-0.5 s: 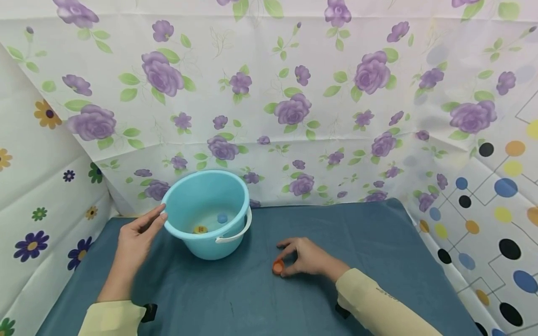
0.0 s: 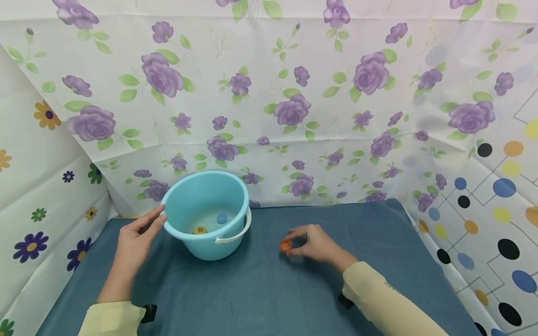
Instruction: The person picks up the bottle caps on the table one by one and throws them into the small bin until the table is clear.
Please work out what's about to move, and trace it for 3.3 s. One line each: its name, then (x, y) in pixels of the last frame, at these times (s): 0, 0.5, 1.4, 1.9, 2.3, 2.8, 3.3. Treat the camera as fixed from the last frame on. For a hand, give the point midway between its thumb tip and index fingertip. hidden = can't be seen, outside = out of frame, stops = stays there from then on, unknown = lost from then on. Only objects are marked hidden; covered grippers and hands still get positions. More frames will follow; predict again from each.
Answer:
orange bottle cap: (286, 246) (287, 232) (273, 205) (252, 197) (230, 197) (209, 202) (203, 205)
right hand: (282, 246) (283, 232) (270, 207) (250, 199) (228, 200) (208, 204) (201, 207)

